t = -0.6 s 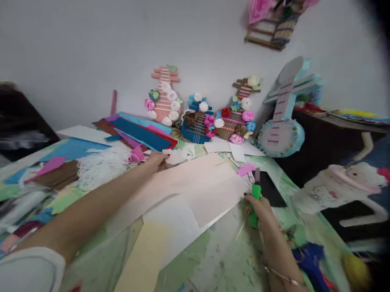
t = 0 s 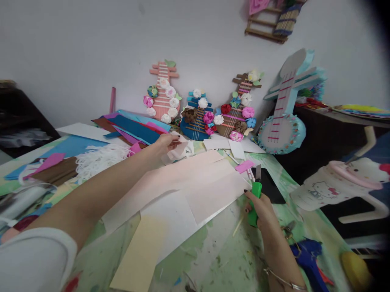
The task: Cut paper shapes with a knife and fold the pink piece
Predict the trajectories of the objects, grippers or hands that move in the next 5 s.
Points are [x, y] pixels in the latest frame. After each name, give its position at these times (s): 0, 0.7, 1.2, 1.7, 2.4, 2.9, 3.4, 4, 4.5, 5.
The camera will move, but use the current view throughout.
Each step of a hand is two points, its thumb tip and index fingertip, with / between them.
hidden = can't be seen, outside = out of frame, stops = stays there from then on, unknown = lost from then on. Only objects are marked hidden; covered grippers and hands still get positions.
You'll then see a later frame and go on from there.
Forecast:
green utility knife: [255, 197] [256, 196] [254, 196] [251, 197] [247, 198] [247, 211] [246, 237] [221, 222] [182, 221] [193, 205]
long pale pink paper sheet: [190, 179] [190, 179] [190, 179] [190, 179] [184, 180] [182, 175] [180, 183] stops
white foam board: [175, 221] [175, 221] [175, 221] [175, 221] [176, 216] [165, 219] [158, 223] stops
small pale pink paper piece: [178, 149] [174, 152] [171, 153] [162, 149] stops

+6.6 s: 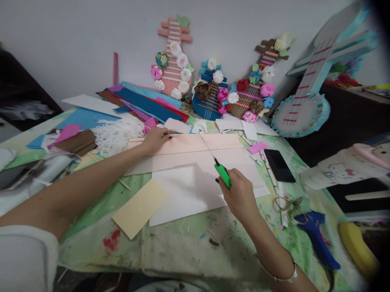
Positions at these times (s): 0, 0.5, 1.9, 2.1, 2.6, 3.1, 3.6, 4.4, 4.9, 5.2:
green utility knife: [222, 173] [220, 179] [228, 197] [229, 197] [234, 191] [254, 187] [270, 189] [268, 181] [239, 207] [238, 209]
yellow paper rectangle: [140, 208] [140, 208] [140, 208] [140, 208] [149, 207] [187, 188] [225, 188] [219, 185] [206, 152] [211, 156]
left hand: [171, 136]/[170, 138] [175, 136]/[174, 138] [177, 218]/[196, 192] [177, 217]/[195, 195] [145, 221]/[150, 191] [175, 201]/[187, 177] [207, 188]/[231, 184] [206, 191]/[218, 195] [195, 161]/[199, 154] [196, 166]/[206, 159]
right hand: [222, 178]/[221, 181] [220, 184]/[220, 187] [229, 202]/[223, 186] [229, 203]/[222, 188] [230, 198]/[225, 190] [260, 176]/[242, 182] [283, 175]/[268, 179] [268, 181]/[265, 170] [242, 215]/[230, 192] [242, 218]/[230, 193]

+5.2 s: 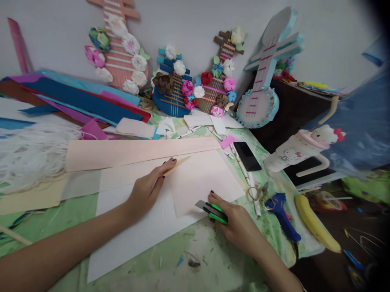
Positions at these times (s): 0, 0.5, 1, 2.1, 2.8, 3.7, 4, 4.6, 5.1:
green utility knife: [216, 213] [250, 188] [252, 181] [259, 182] [213, 177] [201, 175] [201, 176] [198, 176] [197, 176]
yellow paper rectangle: [175, 165] [186, 181] [178, 172] [177, 172] [194, 193] [185, 190] [186, 191] [186, 195] [187, 196]
left hand: [163, 177]/[174, 167] [172, 186]/[182, 183] [168, 179]/[167, 176] [160, 173]/[167, 181] [173, 208]/[178, 211] [173, 202]/[170, 209] [168, 188]/[172, 186] [170, 189]/[178, 187] [172, 192]/[178, 190]
right hand: [222, 221]/[207, 197] [237, 186]/[238, 180] [240, 176]/[240, 173] [246, 178]/[246, 174] [197, 178]/[203, 171] [193, 179]/[191, 174] [194, 180]/[190, 175] [192, 185]/[190, 178] [192, 185]/[189, 178]

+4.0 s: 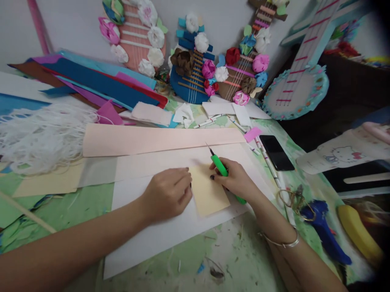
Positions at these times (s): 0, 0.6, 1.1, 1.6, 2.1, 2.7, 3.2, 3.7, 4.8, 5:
left hand: [188, 184]/[193, 182] [190, 185]/[198, 183] [192, 189]/[198, 186] [184, 182]/[196, 184] [178, 177]/[194, 179] [181, 176]/[194, 180] [183, 176]/[194, 180] [184, 176]/[193, 180] [200, 199]/[202, 178] [201, 199]/[203, 180]

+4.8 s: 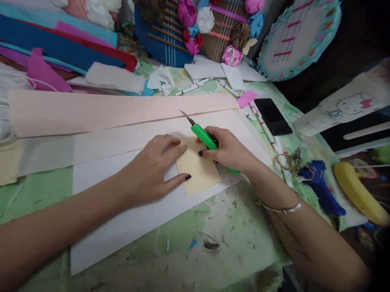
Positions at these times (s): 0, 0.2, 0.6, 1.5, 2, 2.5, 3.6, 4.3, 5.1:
green utility knife: [208, 143] [208, 143] [209, 144] [210, 144] [210, 143] [224, 143] [219, 138] [289, 114] [228, 181]
left hand: [187, 173]/[188, 150] [187, 173]/[189, 151] [188, 174]/[189, 151] [188, 174]/[194, 154] [188, 174]/[193, 155] [188, 174]/[195, 154] [189, 180]/[196, 154] [202, 183]/[197, 165] [208, 187]/[207, 153]
right hand: [204, 152]/[198, 143] [203, 154]/[200, 145] [203, 153]/[204, 146] [203, 153]/[204, 145] [202, 154]/[204, 145] [207, 129]/[209, 137] [217, 143]/[212, 115] [257, 95]/[252, 110] [218, 170]/[210, 165]

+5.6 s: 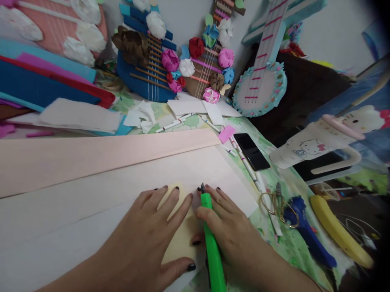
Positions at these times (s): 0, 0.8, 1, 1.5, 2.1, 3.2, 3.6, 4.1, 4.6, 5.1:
green utility knife: [211, 239] [268, 190] [234, 194] [228, 206] [226, 207] [228, 217] [229, 218] [230, 221] [232, 224] [231, 228]
left hand: [189, 259]/[193, 201] [194, 266]/[188, 202] [189, 252]/[186, 201] [190, 244]/[188, 200] stops
right hand: [200, 234]/[193, 213] [232, 180]/[216, 161] [200, 181]/[202, 174] [196, 192]/[198, 187] [194, 193]/[195, 188] [195, 195]/[194, 190] [196, 197]/[196, 192] [196, 198]/[195, 194] [196, 199]/[196, 195] [196, 201]/[196, 196]

